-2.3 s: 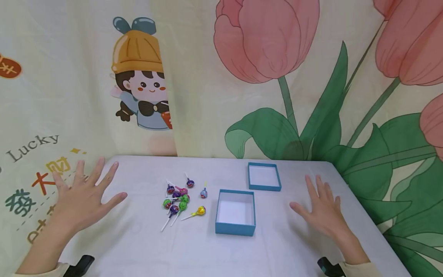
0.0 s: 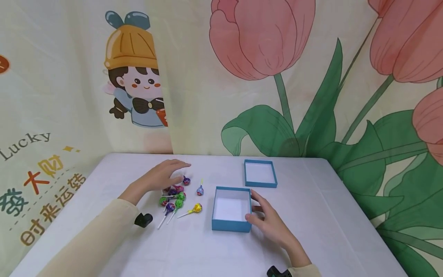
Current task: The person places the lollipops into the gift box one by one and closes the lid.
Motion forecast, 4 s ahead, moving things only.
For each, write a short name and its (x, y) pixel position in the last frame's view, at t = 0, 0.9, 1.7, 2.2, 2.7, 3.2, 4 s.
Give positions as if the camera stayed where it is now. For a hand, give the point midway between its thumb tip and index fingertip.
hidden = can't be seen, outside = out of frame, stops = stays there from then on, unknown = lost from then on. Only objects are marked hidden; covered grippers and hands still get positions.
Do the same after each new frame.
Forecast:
purple lollipop: (186, 181) (187, 180) (190, 177) (198, 175) (212, 176) (225, 183) (237, 192)
left hand: (177, 172) (180, 180) (183, 178) (190, 176) (203, 178) (216, 185) (227, 194)

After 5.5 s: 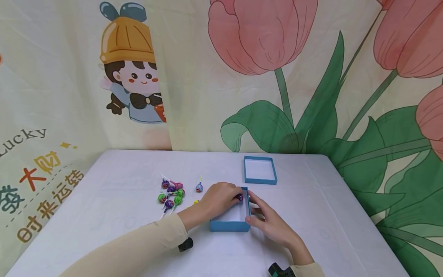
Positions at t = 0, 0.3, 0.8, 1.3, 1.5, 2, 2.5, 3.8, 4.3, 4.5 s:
left hand: (230, 196) (230, 198) (230, 198) (230, 196) (229, 195) (206, 170) (197, 175) (191, 188) stops

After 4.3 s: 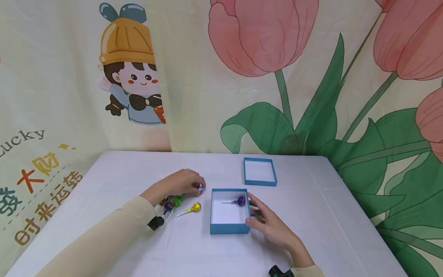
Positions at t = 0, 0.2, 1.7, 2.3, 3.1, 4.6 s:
light blue lollipop with yellow stick: (201, 190) (200, 189) (205, 180) (218, 181) (235, 191) (242, 203)
left hand: (193, 190) (192, 190) (196, 181) (209, 182) (225, 192) (231, 203)

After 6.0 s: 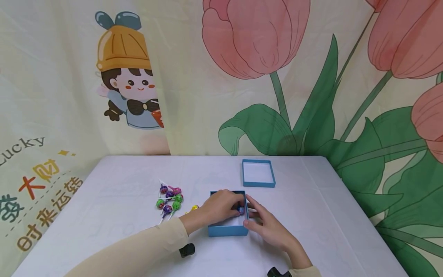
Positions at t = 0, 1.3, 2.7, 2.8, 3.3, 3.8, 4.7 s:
pink lollipop: (177, 191) (177, 191) (176, 191) (177, 190) (180, 187) (190, 182) (207, 183)
left hand: (232, 207) (185, 175) (170, 189) (170, 190) (172, 187) (181, 183) (198, 185)

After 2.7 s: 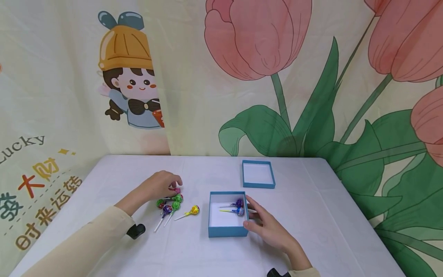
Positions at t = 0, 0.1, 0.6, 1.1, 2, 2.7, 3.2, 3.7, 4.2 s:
pink lollipop: (176, 191) (177, 190) (180, 188) (190, 182) (208, 183) (227, 192) (236, 202) (238, 209) (239, 214)
left hand: (170, 189) (170, 190) (172, 187) (182, 183) (199, 185) (218, 193) (225, 202) (227, 208) (228, 213)

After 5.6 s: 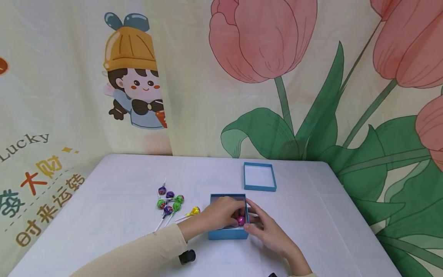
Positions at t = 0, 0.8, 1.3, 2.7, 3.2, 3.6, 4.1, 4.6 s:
left hand: (230, 217) (224, 208) (196, 181) (160, 187) (156, 189) stops

